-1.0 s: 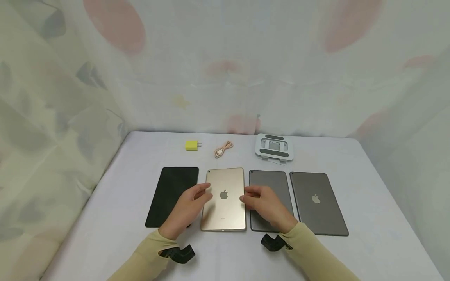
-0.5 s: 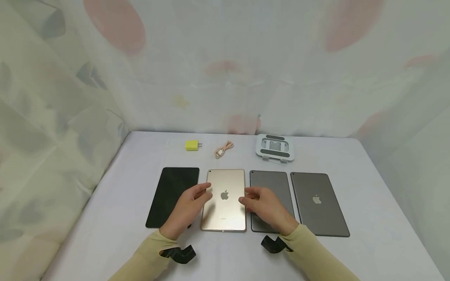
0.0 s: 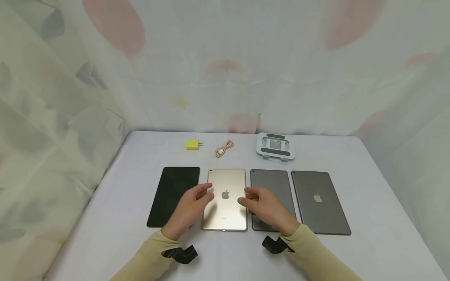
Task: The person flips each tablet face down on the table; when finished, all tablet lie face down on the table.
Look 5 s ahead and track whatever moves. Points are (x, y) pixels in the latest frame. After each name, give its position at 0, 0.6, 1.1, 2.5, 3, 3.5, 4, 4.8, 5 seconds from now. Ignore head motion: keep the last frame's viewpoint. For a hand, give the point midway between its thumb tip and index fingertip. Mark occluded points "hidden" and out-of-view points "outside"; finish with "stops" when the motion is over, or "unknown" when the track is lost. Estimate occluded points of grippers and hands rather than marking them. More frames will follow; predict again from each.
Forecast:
dark gray tablet with black screen: (174, 196) (174, 196) (174, 196) (172, 193) (173, 190) (175, 188) stops
left hand: (207, 190) (190, 187) (155, 189) (150, 184) (150, 180) (156, 176) (164, 174) (169, 174) (168, 174)
right hand: (236, 196) (214, 188) (184, 191) (181, 191) (179, 191) (178, 189) (177, 188) (174, 184) (173, 184)

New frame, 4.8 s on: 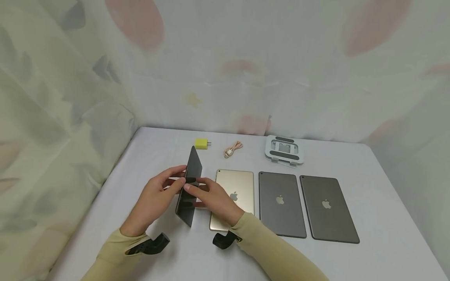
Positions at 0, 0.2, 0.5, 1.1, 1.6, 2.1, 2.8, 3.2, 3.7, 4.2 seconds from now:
dark gray tablet with black screen: (190, 186) (189, 185) (189, 185) (191, 186) (200, 188) (203, 192) (197, 193) (193, 195) (189, 195) (187, 196)
left hand: (181, 173) (180, 173) (180, 174) (184, 176) (194, 183) (197, 188) (189, 187) (183, 187) (177, 186) (175, 185)
right hand: (184, 183) (183, 182) (184, 181) (186, 180) (199, 179) (210, 186) (208, 190) (205, 193) (200, 195) (200, 195)

